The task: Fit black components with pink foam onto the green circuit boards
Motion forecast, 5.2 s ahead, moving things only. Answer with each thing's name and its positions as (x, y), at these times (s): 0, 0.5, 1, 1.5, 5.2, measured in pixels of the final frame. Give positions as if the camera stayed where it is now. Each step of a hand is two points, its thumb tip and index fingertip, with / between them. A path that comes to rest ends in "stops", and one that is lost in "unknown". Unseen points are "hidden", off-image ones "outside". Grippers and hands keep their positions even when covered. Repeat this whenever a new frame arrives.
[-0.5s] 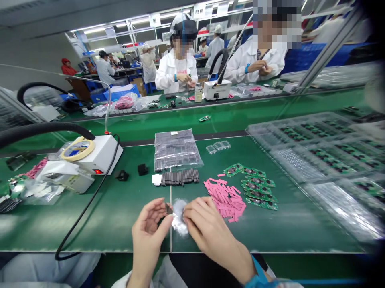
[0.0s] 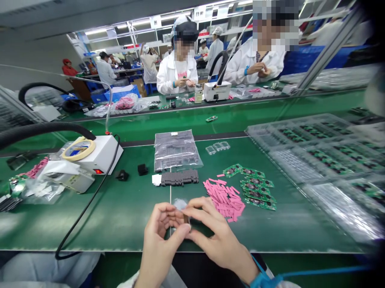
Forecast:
black rectangular glass panel: (187, 222) (190, 223) (190, 226) (191, 229) hidden
left hand: (184, 221)/(174, 210) (183, 216)/(183, 216) (185, 218)/(181, 221) (185, 217)/(179, 224) (146, 124)/(145, 122)
right hand: (186, 227)/(181, 215) (185, 231)/(183, 214) (187, 240)/(184, 217) (186, 246)/(182, 222) unknown

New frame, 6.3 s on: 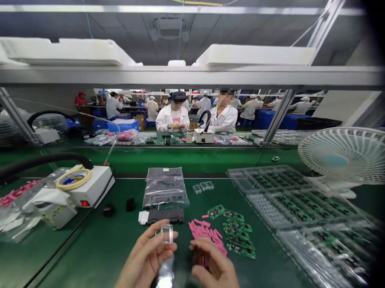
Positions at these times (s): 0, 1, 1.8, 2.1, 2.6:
black rectangular glass panel: (197, 256) (183, 256) (192, 263) (193, 265) (190, 262)
clear plastic frame: (167, 234) (183, 255) (192, 262) (193, 265) (190, 262)
pink foam strip: hidden hidden hidden (197, 253) (190, 249)
left hand: (165, 233)/(166, 221) (180, 249)/(183, 242) (189, 256)/(193, 250) (191, 256)/(195, 251) (187, 255)/(192, 248)
right hand: (192, 269)/(189, 247) (192, 254)/(187, 233) (202, 235)/(205, 245) (200, 250)/(200, 260) (193, 232)/(189, 231)

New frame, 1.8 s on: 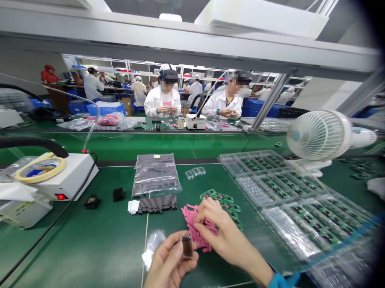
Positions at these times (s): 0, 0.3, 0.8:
right hand: (197, 219)/(199, 228) (195, 234)/(195, 243) (187, 217)/(183, 216)

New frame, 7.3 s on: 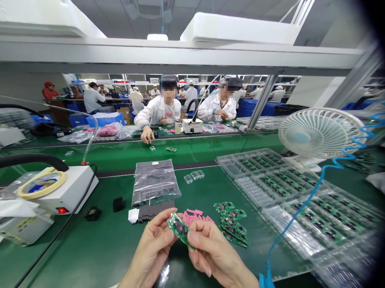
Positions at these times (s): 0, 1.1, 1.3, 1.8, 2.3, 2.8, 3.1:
clear plastic frame: hidden hidden hidden (175, 235) (177, 240) (173, 244) (173, 248)
pink foam strip: hidden hidden hidden (177, 236) (177, 243) (170, 247) (170, 252)
green circuit board: (179, 229) (175, 234) (174, 237) (177, 241) (178, 248) (176, 250) (175, 255)
left hand: (175, 228)/(173, 209) (171, 231)/(168, 217) (172, 233)/(167, 220) (177, 240)/(173, 228) (176, 244)/(178, 241) (174, 249)/(174, 248) (172, 253)/(171, 251)
right hand: (187, 231)/(192, 241) (183, 234)/(185, 255) (180, 235)/(183, 255) (183, 242)/(181, 242) (184, 244)/(181, 247) (184, 247)/(177, 252) (182, 249)/(173, 257)

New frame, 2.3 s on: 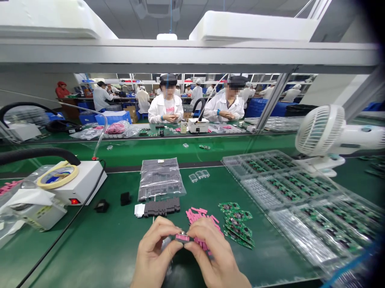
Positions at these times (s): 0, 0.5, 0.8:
clear plastic frame: (182, 235) (179, 239) (179, 242)
pink foam strip: (182, 238) (175, 241) (175, 245)
left hand: (182, 239)/(183, 237) (179, 244)/(179, 243) (178, 247)/(177, 246)
right hand: (189, 240)/(187, 242) (189, 242)/(182, 247) (188, 244)/(179, 250)

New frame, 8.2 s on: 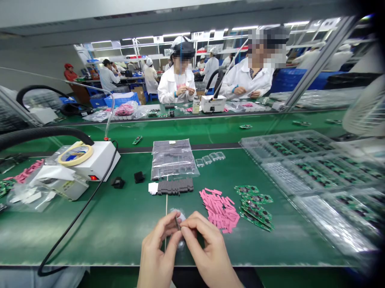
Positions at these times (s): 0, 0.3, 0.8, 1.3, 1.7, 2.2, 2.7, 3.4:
black rectangular glass panel: (177, 224) (178, 224) (178, 225) (178, 226) (166, 222) (189, 236) (194, 238) (192, 247)
left hand: (178, 231)/(178, 214) (178, 231)/(178, 214) (177, 229)/(178, 214) (177, 231)/(178, 216) (166, 227)/(159, 214) (188, 234)/(179, 224) (188, 230)/(185, 233) (187, 235)/(181, 241)
right hand: (185, 226)/(180, 237) (185, 227)/(180, 237) (185, 226)/(180, 237) (188, 225)/(186, 237) (185, 222)/(180, 229) (187, 244)/(181, 229) (190, 249)/(187, 229) (186, 260)/(179, 237)

